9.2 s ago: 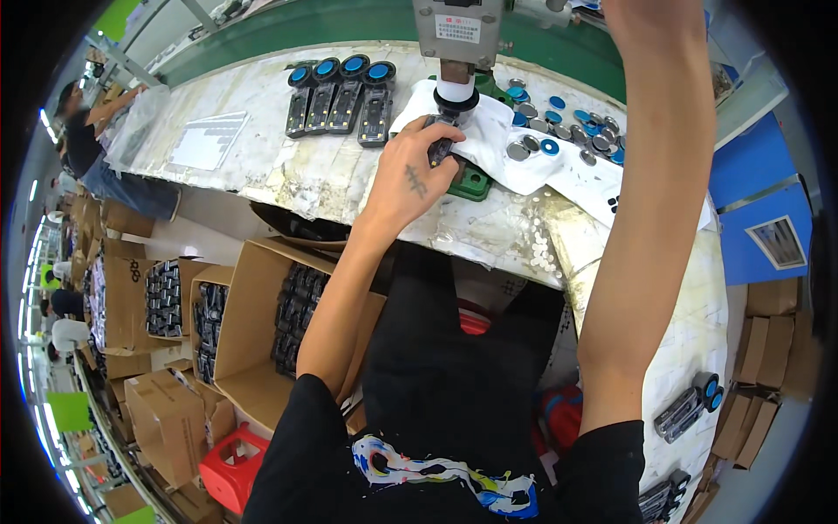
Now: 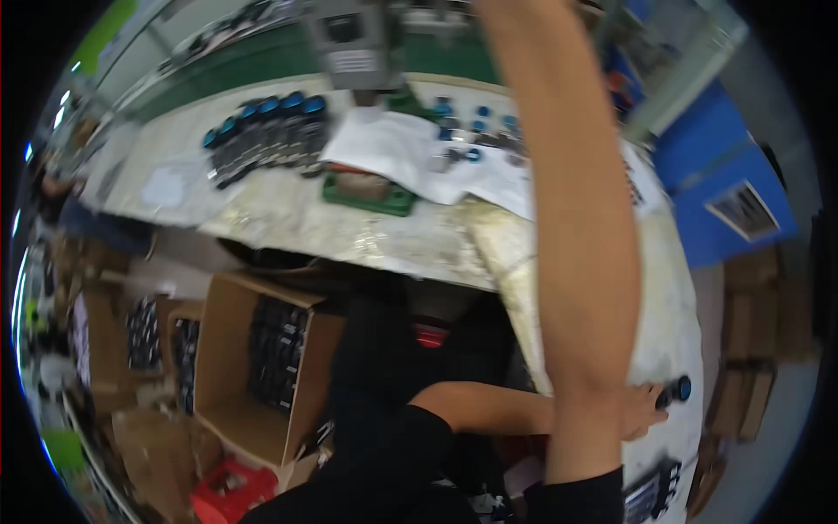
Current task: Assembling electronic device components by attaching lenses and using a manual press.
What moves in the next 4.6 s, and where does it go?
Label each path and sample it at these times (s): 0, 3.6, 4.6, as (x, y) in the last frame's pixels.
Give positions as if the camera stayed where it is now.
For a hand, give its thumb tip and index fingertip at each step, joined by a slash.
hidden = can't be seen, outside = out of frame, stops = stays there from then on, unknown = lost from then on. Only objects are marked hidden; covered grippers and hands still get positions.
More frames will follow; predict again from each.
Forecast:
black handheld fan with blue cap: (665, 397) (336, 163) (331, 158)
metal press lever with red knob: hidden (393, 10) outside
left hand: (628, 407)/(635, 385) (345, 194)/(346, 160) (342, 195)/(340, 161)

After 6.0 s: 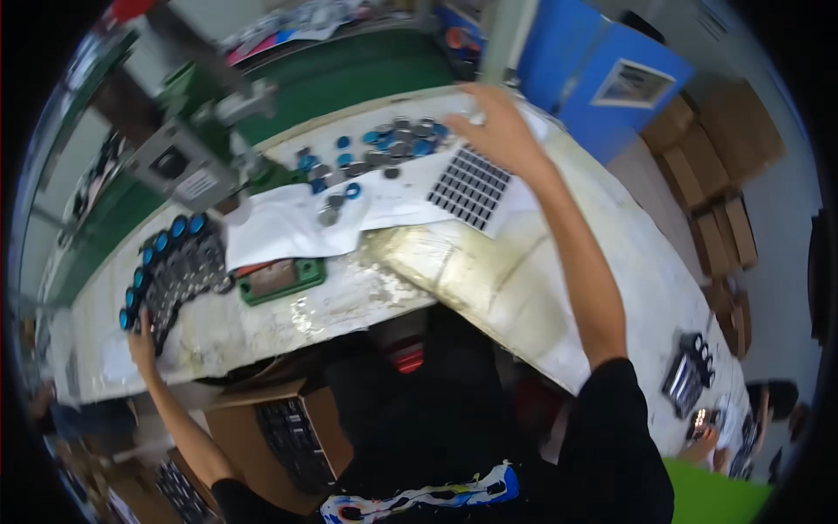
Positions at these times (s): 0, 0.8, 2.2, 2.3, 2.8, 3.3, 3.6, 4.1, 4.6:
black handheld fan with blue cap: (148, 316) (143, 311) (463, 239) (484, 232) (508, 241) (513, 244) stops
black handheld fan with blue cap: (139, 331) (143, 324) (413, 229) (437, 225) (465, 241) (467, 250) (474, 256) stops
sheet of black oval stickers: (474, 181) (556, 230) (557, 268) (562, 273) (568, 278) (573, 278) (571, 274) (559, 259) (559, 259)
black oval sticker: hidden hidden hidden hidden (539, 218) (541, 220) (542, 220) (542, 255) (527, 261)
left hand: (145, 312)/(142, 318) (157, 293)/(149, 307) (466, 286)/(434, 245) (486, 275)/(456, 239) (507, 297)/(482, 245) (500, 317)/(515, 297) (514, 318)/(528, 295) stops
right hand: (448, 120)/(461, 86) (570, 221)/(564, 200) (571, 264)/(568, 247) (576, 261)/(573, 247) (547, 218)/(543, 210) (547, 218)/(549, 210) (547, 220)/(551, 211) (552, 254)/(548, 256) (533, 255)/(533, 260)

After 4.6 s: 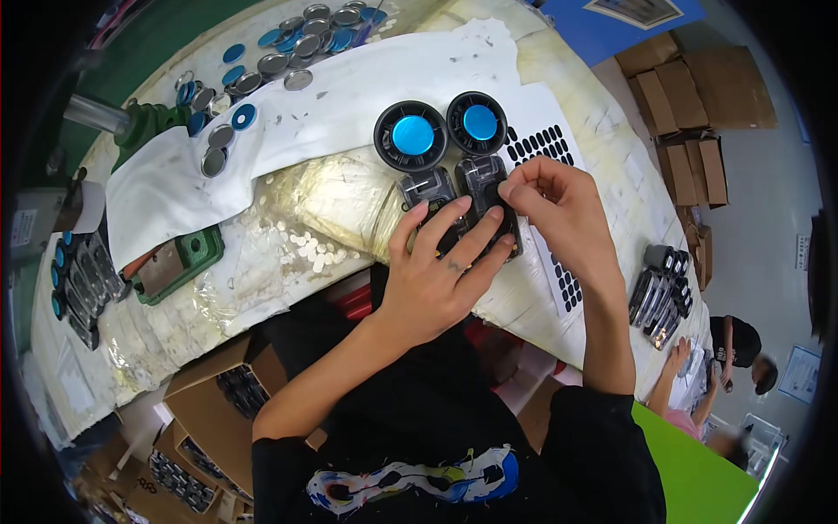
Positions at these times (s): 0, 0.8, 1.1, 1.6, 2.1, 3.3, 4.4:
black handheld fan with blue cap: (427, 185) (429, 184) (429, 184) (428, 184) (429, 192) (440, 183) (447, 178)
sheet of black oval stickers: (547, 196) (547, 196) (547, 196) (547, 196) (560, 212) (577, 187) (577, 187)
black oval sticker: hidden hidden hidden hidden (512, 139) (462, 201) (454, 198)
right hand: (508, 187)/(506, 193) (507, 189)/(508, 192) (507, 192)/(510, 195) (528, 162)/(528, 156) (523, 139)/(516, 129) (475, 199)/(473, 206) (466, 197)/(472, 199)

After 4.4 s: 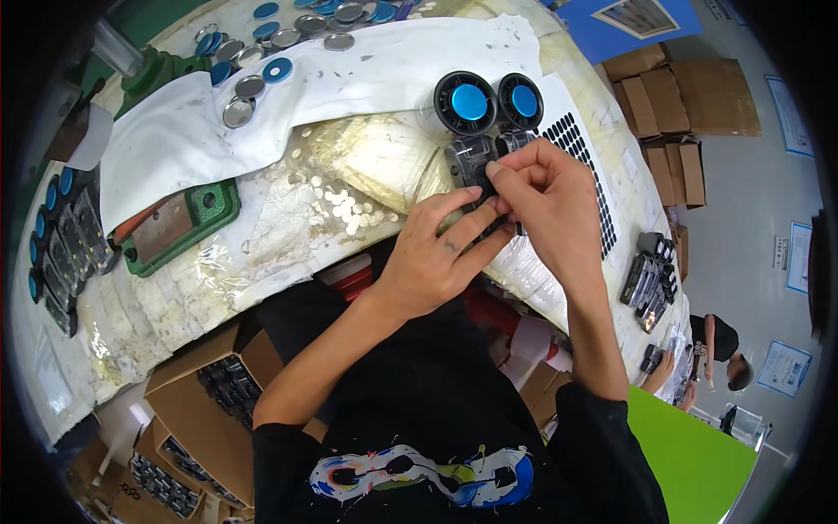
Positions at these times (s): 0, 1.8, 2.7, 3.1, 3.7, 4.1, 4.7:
black handheld fan with blue cap: (521, 141) (475, 162) (517, 129) (471, 96) (351, 274) (391, 232) (244, 443)
black handheld fan with blue cap: (473, 155) outside (280, 408) (288, 440) (281, 422) (286, 411) (258, 449)
left hand: (483, 245)/(502, 229) (287, 425)/(228, 345) (286, 388)/(261, 374) (294, 432)/(285, 432) (291, 421)/(278, 418) (293, 410)/(285, 407) (249, 422)/(241, 404)
right hand: (496, 171)/(499, 175) (500, 149)/(469, 146) (522, 125)/(494, 121) (494, 98)/(460, 84) (366, 279)/(364, 239) (407, 262)/(416, 195) (188, 393)/(140, 386)

